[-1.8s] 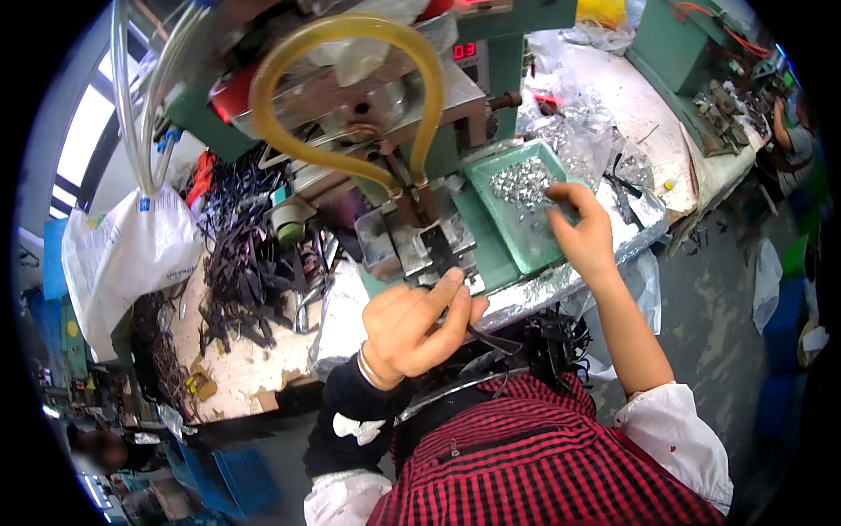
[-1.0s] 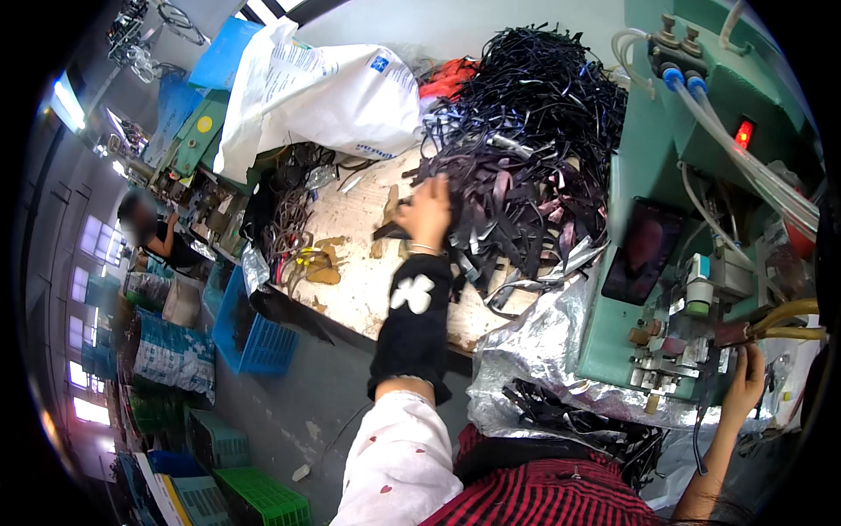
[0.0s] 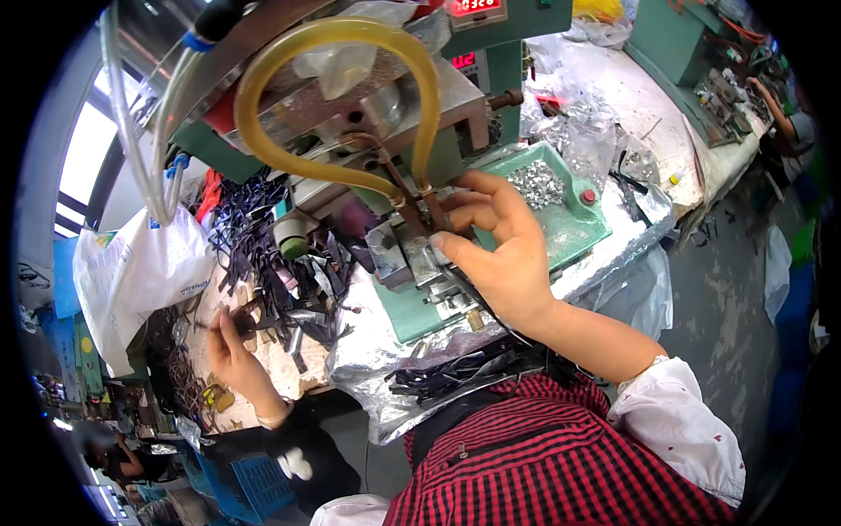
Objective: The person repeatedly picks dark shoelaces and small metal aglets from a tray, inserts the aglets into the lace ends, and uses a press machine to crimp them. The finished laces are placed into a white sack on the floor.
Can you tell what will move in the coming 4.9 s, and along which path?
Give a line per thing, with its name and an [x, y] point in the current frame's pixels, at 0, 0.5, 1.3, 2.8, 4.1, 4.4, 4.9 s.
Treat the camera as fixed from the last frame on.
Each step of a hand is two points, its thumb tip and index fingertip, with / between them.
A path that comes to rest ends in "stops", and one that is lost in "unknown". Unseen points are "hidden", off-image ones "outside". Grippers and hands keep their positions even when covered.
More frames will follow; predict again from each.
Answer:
dark strip: [244, 317] [465, 301] [519, 285] hidden hidden hidden hidden
dark strip: hidden hidden hidden [461, 297] [354, 304] hidden hidden
left hand: [224, 321]/[227, 312] [475, 304]/[480, 299] [249, 405]/[229, 398] [469, 299]/[477, 295] [298, 299]/[301, 285] [300, 285]/[302, 281] [288, 275]/[285, 259]
right hand: [441, 240]/[455, 179] [564, 180]/[569, 148] [540, 208]/[537, 195] [539, 215]/[522, 200] [588, 219]/[586, 208] [484, 233]/[479, 214] [440, 250]/[450, 195]

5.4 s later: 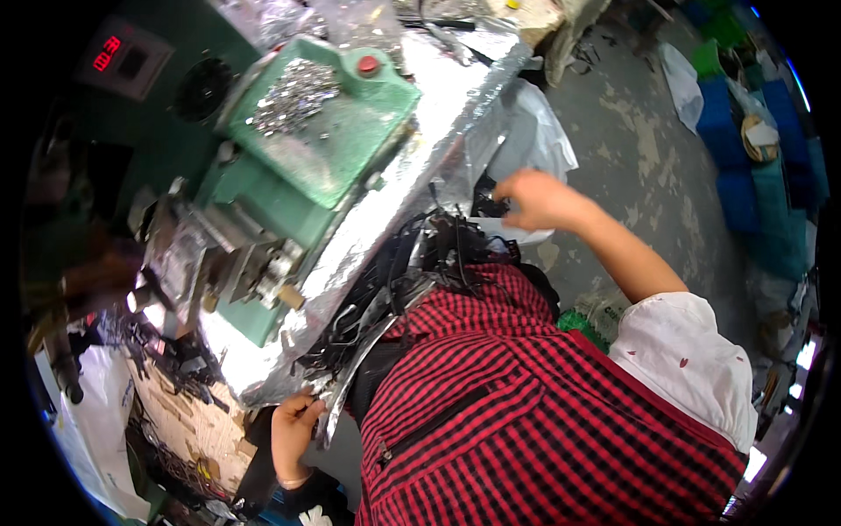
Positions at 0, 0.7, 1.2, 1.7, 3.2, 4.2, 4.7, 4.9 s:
dark strip: hidden hidden hidden hidden hidden hidden [303, 353] [215, 401]
bunch of dark strips: [394, 274] [468, 177] hidden hidden hidden [509, 186] hidden hidden
white sack: [526, 158] [537, 168] [549, 153] [561, 134] [541, 176] [533, 191] [539, 167] [539, 167]
silver foil sheet: [374, 243] [411, 189] [425, 189] [429, 165] [437, 180] [397, 200] [392, 276] [392, 276]
left hand: [323, 403]/[318, 409] [449, 207]/[436, 206] [470, 236]/[458, 233] [467, 224]/[451, 223] [507, 224]/[504, 218] [477, 232]/[469, 235] [333, 355]/[328, 326] [259, 403]/[238, 402]
right hand: [509, 224]/[502, 200] [492, 251]/[496, 247] [509, 192]/[512, 200] [588, 146]/[583, 151] [460, 276]/[454, 266] [552, 167]/[560, 160] [455, 235]/[441, 218] [327, 159]/[313, 150]

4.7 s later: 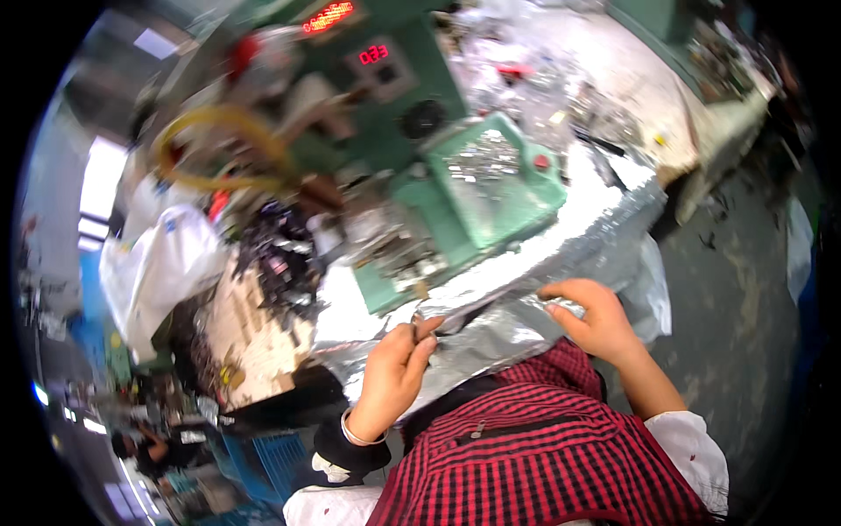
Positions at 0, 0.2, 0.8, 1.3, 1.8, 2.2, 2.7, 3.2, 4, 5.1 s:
dark strip: [417, 326] [355, 311] [382, 266] [387, 277] [387, 277] [387, 277] [387, 277] hidden hidden hidden
dark strip: hidden hidden hidden hidden hidden hidden [268, 255] [383, 270] [387, 278] [387, 278]
left hand: [433, 341]/[440, 322] [374, 334]/[363, 324] [408, 275]/[399, 269] [406, 321]/[395, 300] [322, 329]/[323, 324] [288, 259]/[279, 267] [269, 260]/[265, 259] [404, 289]/[397, 284] [292, 331]/[275, 326] [284, 284]/[289, 282]
right hand: [554, 306]/[550, 290] [496, 215]/[489, 205] [507, 147]/[501, 135] [508, 202]/[511, 193] [505, 189]/[499, 179] [535, 212]/[533, 200] [384, 210]/[391, 167] [428, 204]/[418, 157] [508, 190]/[504, 181] [383, 213]/[391, 171]

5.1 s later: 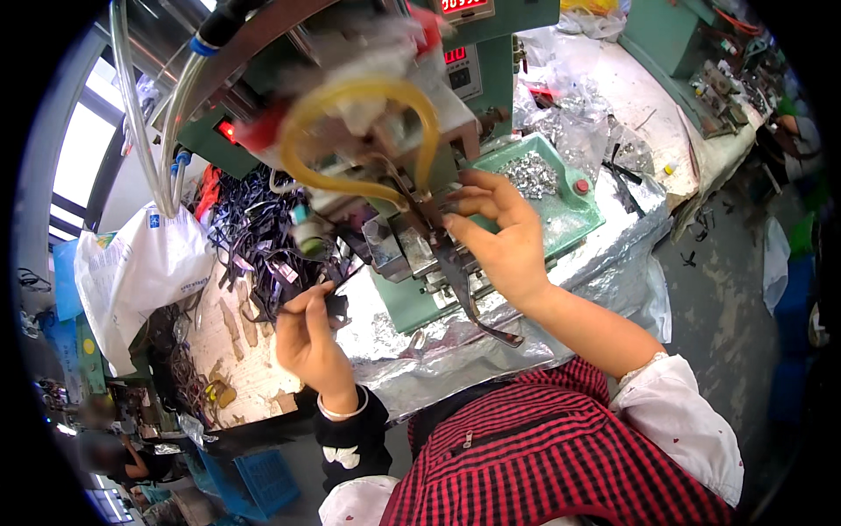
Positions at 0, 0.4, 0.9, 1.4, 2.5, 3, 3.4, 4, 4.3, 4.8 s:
dark strip: [328, 297] [460, 288] [468, 283] [493, 289] hidden hidden hidden hidden hidden hidden
dark strip: hidden hidden hidden hidden [276, 252] [454, 281] [459, 286] [466, 295] stops
left hand: [314, 299]/[319, 296] [476, 298]/[471, 288] [477, 300]/[474, 289] [288, 286]/[285, 272] [299, 260]/[299, 252] [460, 281]/[463, 274] [463, 288]/[469, 283] [291, 339]/[284, 332] [323, 250]/[313, 257] [310, 264]/[317, 268]
right hand: [448, 226]/[456, 181] [478, 231]/[472, 169] [559, 224]/[559, 212] [544, 202]/[538, 192] [432, 237]/[446, 180] [546, 208]/[535, 192] [551, 206]/[551, 192] [549, 212]/[546, 204] [539, 208]/[535, 199] [464, 214]/[467, 185]

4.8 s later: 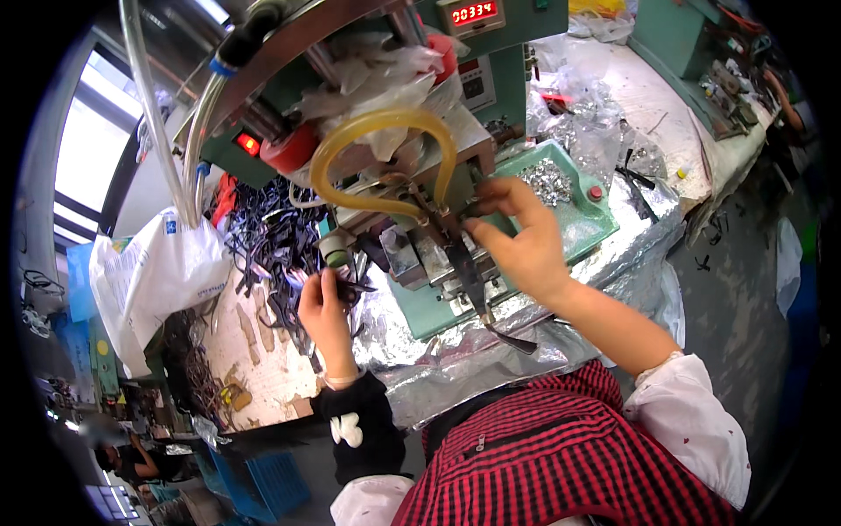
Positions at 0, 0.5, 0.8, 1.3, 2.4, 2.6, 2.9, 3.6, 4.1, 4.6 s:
dark strip: [344, 284] [373, 265] [475, 295] [477, 296] [479, 301] [479, 301] hidden hidden hidden hidden
dark strip: hidden hidden hidden hidden [343, 284] [322, 299] [379, 262] [480, 299] [538, 333] [538, 333]
left hand: [328, 272]/[335, 275] [365, 287]/[364, 272] [491, 301]/[489, 295] [491, 311]/[487, 299] [325, 275]/[325, 273] [302, 295]/[309, 288] [382, 294]/[382, 290] [487, 308]/[489, 302] [262, 351]/[252, 343] [314, 278]/[309, 286]
right hand: [480, 223]/[482, 194] [457, 268]/[464, 195] [547, 180]/[551, 141] [548, 221]/[556, 215] [471, 229]/[475, 194] [464, 233]/[477, 189] [469, 263]/[463, 202] [563, 228]/[564, 219] [564, 221]/[561, 213] [564, 228]/[565, 221]

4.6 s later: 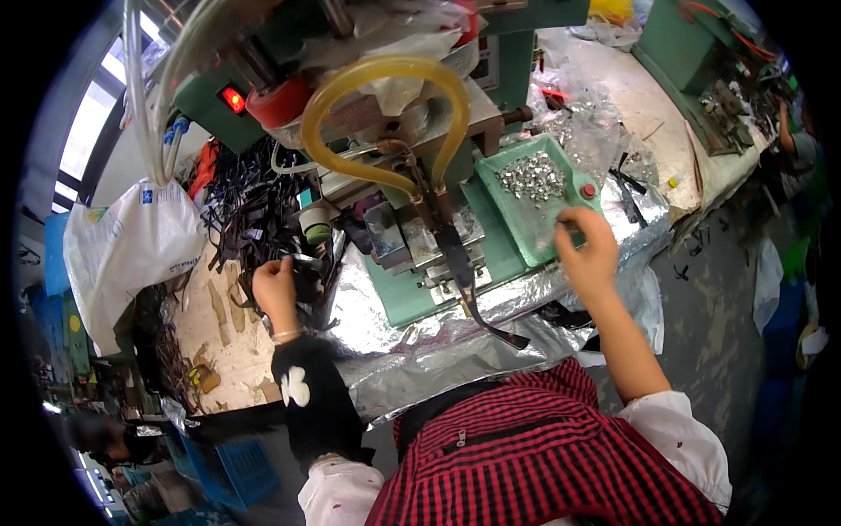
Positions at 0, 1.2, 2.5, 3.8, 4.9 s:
dark strip: [294, 260] [455, 293] [484, 290] hidden hidden
dark strip: hidden hidden [269, 245] [454, 292] [487, 287]
left hand: [289, 256]/[284, 265] [478, 296]/[474, 286] [285, 267]/[267, 247] [467, 288]/[471, 281] [335, 287]/[328, 279]
right hand: [554, 224]/[555, 216] [562, 212]/[550, 190] [581, 232]/[581, 222] [571, 199]/[565, 175] [533, 202]/[532, 191]

